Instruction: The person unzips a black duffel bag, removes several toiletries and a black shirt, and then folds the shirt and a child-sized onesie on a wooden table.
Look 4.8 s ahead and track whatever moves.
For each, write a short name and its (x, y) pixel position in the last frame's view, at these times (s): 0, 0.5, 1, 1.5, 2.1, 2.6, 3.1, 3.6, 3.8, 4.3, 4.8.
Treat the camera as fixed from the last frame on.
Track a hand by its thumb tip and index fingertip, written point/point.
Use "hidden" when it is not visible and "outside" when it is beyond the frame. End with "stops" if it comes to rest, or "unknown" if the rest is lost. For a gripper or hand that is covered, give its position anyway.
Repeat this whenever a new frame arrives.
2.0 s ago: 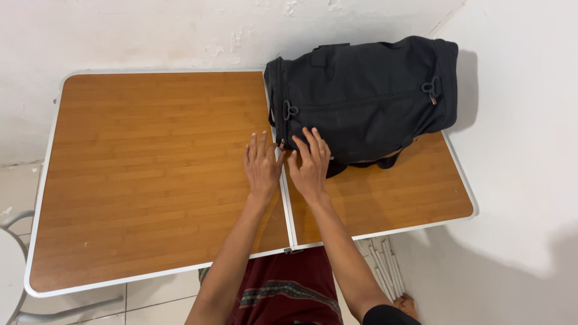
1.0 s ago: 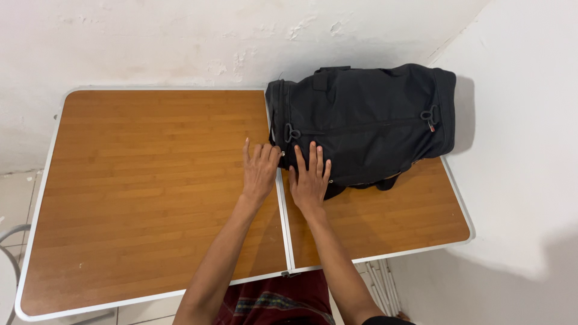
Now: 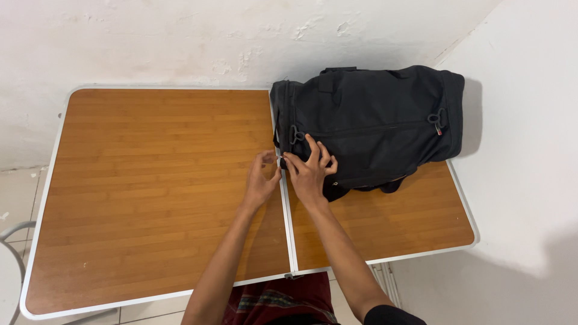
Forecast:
dark green face wash tube: hidden hidden hidden hidden hidden hidden hidden (291, 158) (302, 171) (327, 215) (326, 232)
left hand: (281, 168)/(274, 150) (287, 163)/(282, 162) (295, 184)/(286, 186) (285, 150)/(280, 155) (263, 150)/(261, 160) (262, 153)/(259, 163) (273, 160)/(265, 163) (287, 166)/(285, 147) (299, 175)/(296, 159) (324, 216)/(321, 201) (321, 234)/(319, 220)
right hand: (286, 160)/(285, 158) (288, 153)/(289, 154) (299, 103)/(301, 104) (288, 97)/(290, 101) (282, 120)/(297, 96) (284, 145)/(290, 137) (283, 163)/(286, 167) (299, 156)/(301, 153) (312, 166)/(313, 163) (338, 208)/(336, 203) (334, 230)/(334, 224)

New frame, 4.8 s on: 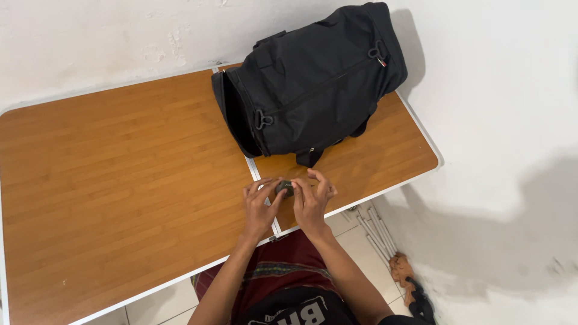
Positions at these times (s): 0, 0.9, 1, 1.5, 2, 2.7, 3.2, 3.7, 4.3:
dark green face wash tube: (284, 188) (314, 185) (322, 185) (351, 180) (377, 169) (394, 160) (399, 160) stops
left hand: (285, 193)/(280, 180) (304, 198)/(300, 181) (310, 197)/(307, 181) (337, 192)/(335, 176) (360, 180)/(359, 166) (376, 171)/(376, 158) (354, 179)/(357, 169) (311, 157)/(312, 141) (291, 148)/(303, 135)
right hand: (294, 185)/(294, 180) (307, 194)/(337, 179) (314, 195)/(342, 180) (342, 193)/(355, 179) (362, 187)/(374, 174) (377, 177)/(390, 167) (359, 182)/(371, 171) (311, 168)/(315, 163) (306, 161)/(310, 158)

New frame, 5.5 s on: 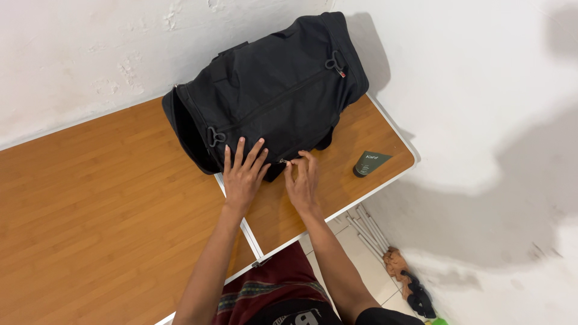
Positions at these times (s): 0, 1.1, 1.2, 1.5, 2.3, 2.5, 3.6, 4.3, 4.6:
green toothbrush: hidden hidden (303, 148) (302, 147) (301, 150) (299, 154) (303, 191) (313, 180) (326, 166)
left hand: (268, 165)/(265, 150) (284, 159)/(286, 152) (287, 159)/(285, 150) (287, 161)/(283, 150) (281, 164)/(279, 156) (278, 173)/(275, 166) (279, 204)/(277, 198) (288, 207)/(291, 198) (295, 204)/(305, 186)
right hand: (288, 164)/(292, 163) (295, 160)/(298, 153) (295, 161)/(298, 155) (296, 156)/(299, 154) (292, 161)/(290, 157) (289, 168)/(287, 165) (292, 200)/(289, 195) (299, 198)/(299, 191) (310, 187)/(317, 176)

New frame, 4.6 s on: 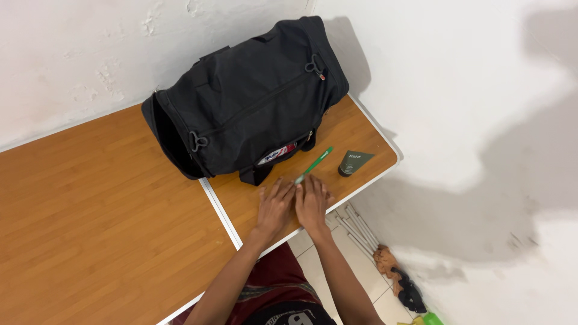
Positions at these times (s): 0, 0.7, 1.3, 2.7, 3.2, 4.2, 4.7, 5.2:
red and white toothpaste tube: (281, 153) (286, 147) (273, 156) (276, 186) (285, 179) (306, 164) stops
left hand: (286, 204)/(295, 185) (265, 165)/(265, 153) (263, 169)/(263, 150) (259, 199)/(257, 191) (268, 205)/(268, 192) (286, 199)/(289, 182) (270, 161)/(269, 160) (270, 167)/(264, 157)
right hand: (299, 186)/(306, 175) (273, 158)/(274, 155) (272, 162)/(269, 157) (273, 192)/(266, 190) (283, 196)/(278, 192) (299, 181)/(300, 173) (276, 159)/(276, 152) (273, 166)/(271, 159)

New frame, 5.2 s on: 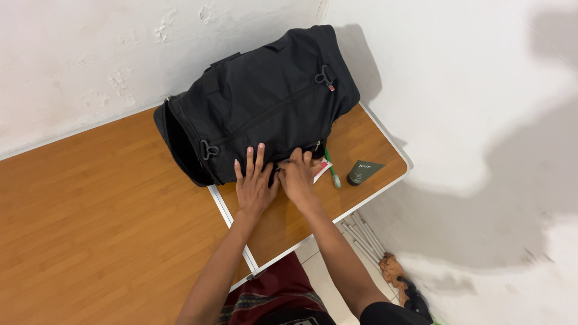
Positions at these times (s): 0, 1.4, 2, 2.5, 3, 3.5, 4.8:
white and blue toothpaste tube: hidden (296, 159) (276, 186) (277, 208) (283, 201) (288, 196) (306, 178)
left hand: (277, 176)/(270, 165) (275, 178)/(269, 166) (268, 205)/(267, 190) (251, 217)/(255, 210) (271, 226)/(267, 215) (276, 216)/(275, 205) (294, 202)/(294, 194)
right hand: (280, 175)/(278, 167) (286, 171)/(286, 165) (268, 201)/(264, 187) (267, 230)/(258, 214) (285, 218)/(277, 201) (287, 202)/(291, 187) (304, 190)/(310, 176)

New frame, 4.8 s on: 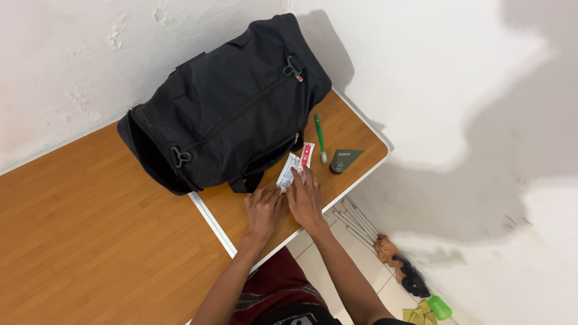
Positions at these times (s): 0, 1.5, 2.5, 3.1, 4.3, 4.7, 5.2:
white and blue toothpaste tube: (288, 172) (309, 158) stops
left hand: (279, 198)/(279, 189) (296, 152)/(297, 143) (299, 80)/(292, 81) (294, 82)/(288, 83) (224, 137)/(220, 141) (198, 161)/(194, 168) (258, 171)/(249, 166)
right hand: (289, 185)/(293, 170) (305, 146)/(305, 133) (314, 79)/(308, 71) (312, 77)/(318, 64) (275, 107)/(283, 86) (271, 123)/(283, 103) (286, 158)/(293, 141)

